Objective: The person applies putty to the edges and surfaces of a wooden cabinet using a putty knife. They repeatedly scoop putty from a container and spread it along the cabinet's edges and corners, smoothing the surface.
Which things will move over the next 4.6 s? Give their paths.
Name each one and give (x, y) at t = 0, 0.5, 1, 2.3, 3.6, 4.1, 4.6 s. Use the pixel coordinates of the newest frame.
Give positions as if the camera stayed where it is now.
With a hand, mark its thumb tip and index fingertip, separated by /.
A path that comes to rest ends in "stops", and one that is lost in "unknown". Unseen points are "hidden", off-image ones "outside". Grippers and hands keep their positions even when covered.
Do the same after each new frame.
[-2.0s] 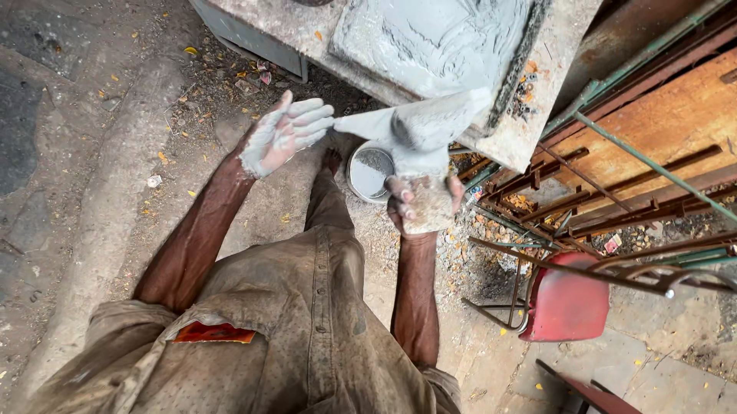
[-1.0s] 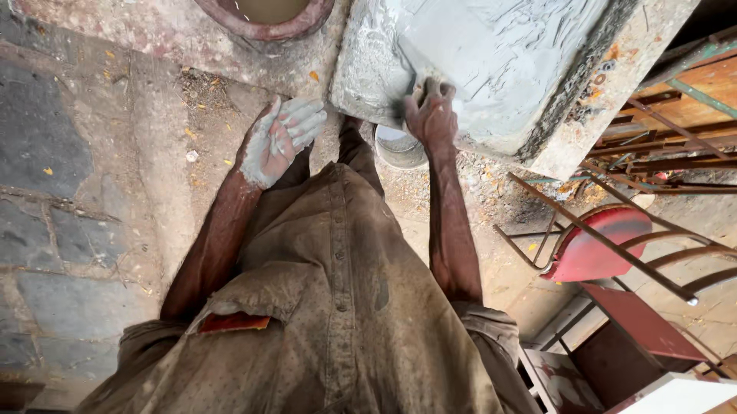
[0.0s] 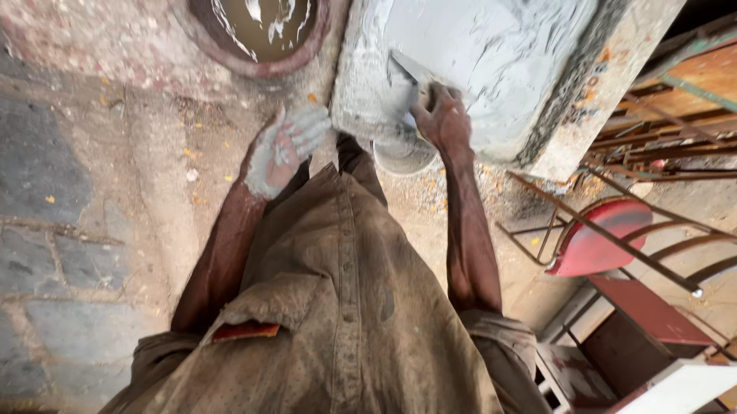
wide T-shaped putty knife: (421, 83) (448, 75) (427, 109) (535, 106) (501, 133) (466, 105) (458, 152)
lump of grey putty: hidden hidden hidden hidden hidden (447, 83) (468, 127)
left hand: (281, 107)/(317, 104) (319, 69)/(351, 73) outside/(477, 23) outside/(493, 27) (400, 17)/(485, 18) (476, 25)/(485, 28) (495, 41)/(524, 15)
right hand: (416, 65)/(429, 58) (430, 98)/(457, 65) (419, 160)/(440, 104) (545, 164)/(533, 109) (510, 153)/(491, 136) (488, 120)/(467, 113) (496, 169)/(458, 167)

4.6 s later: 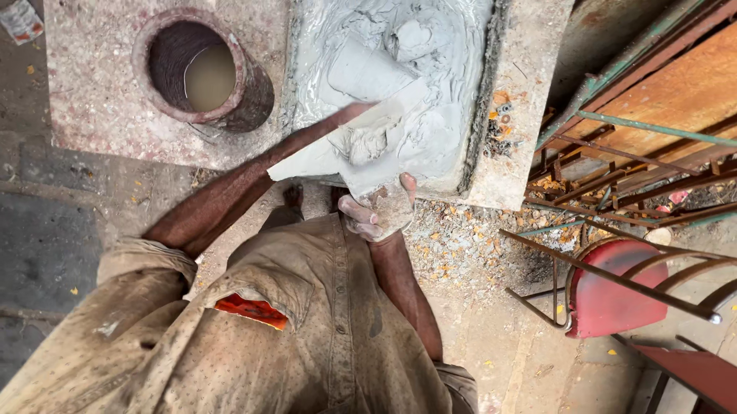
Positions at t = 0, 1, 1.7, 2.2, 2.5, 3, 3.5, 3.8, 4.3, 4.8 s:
wide T-shaped putty knife: (366, 164) (341, 298) outside outside outside outside outside outside outside outside
lump of grey putty: (368, 141) (354, 280) outside outside outside outside outside outside outside outside
left hand: (348, 64)/(388, 56) (400, 149)/(439, 132) (446, 373)/(451, 402) outside outside outside outside outside outside outside
right hand: (409, 179)/(364, 175) (367, 333)/(333, 305) outside outside outside outside outside outside outside outside

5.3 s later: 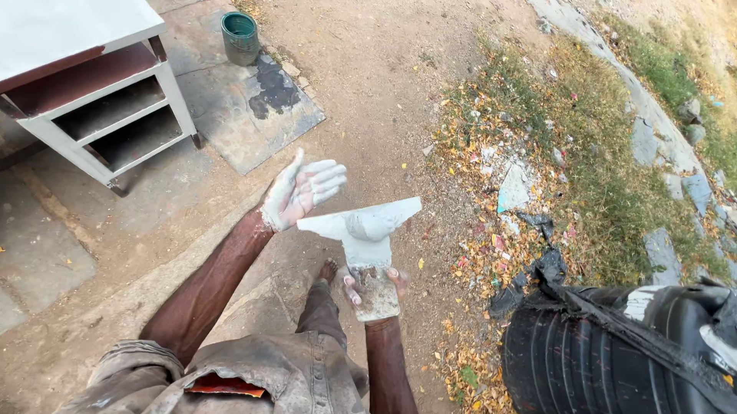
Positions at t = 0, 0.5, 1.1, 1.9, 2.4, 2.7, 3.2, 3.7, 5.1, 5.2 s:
wide T-shaped putty knife: (366, 246) (373, 103) (398, 14) outside outside outside outside outside outside outside
lump of grey putty: (370, 224) (360, 99) outside outside outside outside outside outside outside outside
left hand: (297, 153)/(333, 168) (330, 75)/(359, 76) outside outside outside outside outside outside outside outside
right hand: (389, 266)/(354, 259) (374, 135)/(374, 96) (416, 10)/(394, 17) outside outside outside outside outside outside outside

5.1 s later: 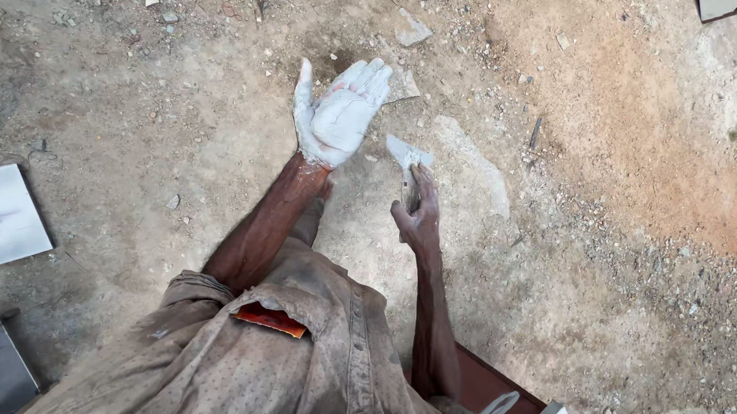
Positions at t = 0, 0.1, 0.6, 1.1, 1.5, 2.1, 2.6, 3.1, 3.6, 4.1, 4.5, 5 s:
wide T-shaped putty knife: (409, 170) (458, 145) (533, 90) outside outside outside outside outside outside outside outside outside
lump of grey putty: (340, 120) (372, 87) (488, 27) outside outside outside outside outside outside outside outside outside
left hand: (304, 68)/(364, 62) (350, 36)/(395, 37) outside outside outside outside outside outside outside outside outside outside
right hand: (400, 203)/(421, 164) (446, 166)/(458, 136) (537, 104)/(525, 89) outside outside outside outside outside outside outside outside outside

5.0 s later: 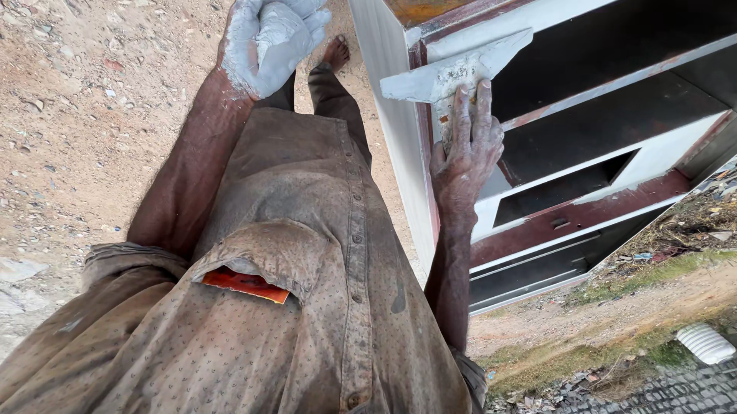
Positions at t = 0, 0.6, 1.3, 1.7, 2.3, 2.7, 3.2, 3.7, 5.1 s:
wide T-shaped putty knife: (454, 92) (456, 95) (486, 84) (488, 88) (481, 87) (488, 112) (450, 101) (453, 102) (520, 117)
lump of grey putty: (280, 40) (283, 27) (285, 29) (298, 27) hidden hidden hidden hidden hidden
left hand: outside outside/(305, 0) outside outside unknown
right hand: (447, 138)/(463, 89) (446, 144)/(465, 95) (469, 137)/(492, 85) (481, 147)/(502, 93) (477, 142)/(492, 85) (479, 164)/(494, 107) (456, 164)/(460, 101) (457, 165)/(461, 104) (505, 157)/(531, 115)

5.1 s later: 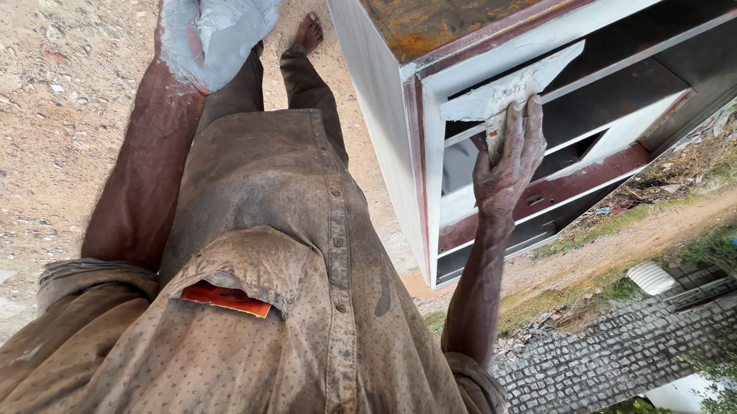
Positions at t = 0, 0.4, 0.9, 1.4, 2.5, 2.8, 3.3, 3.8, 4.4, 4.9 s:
wide T-shaped putty knife: (506, 106) (486, 123) (475, 121) (475, 103) (460, 142) (472, 111) (454, 165) (579, 128) (484, 144) (423, 199)
lump of grey putty: hidden (243, 44) (237, 46) (228, 48) (212, 50) (221, 49) (208, 50) (229, 43) (235, 54) (337, 117)
right hand: (490, 145)/(517, 106) (477, 155)/(499, 117) (473, 164)/(488, 118) (460, 153)/(482, 103) (467, 184)/(471, 138) (480, 171)/(487, 116) (474, 188)/(473, 148) (563, 154)/(559, 120) (476, 177)/(474, 142) (383, 219)/(405, 177)

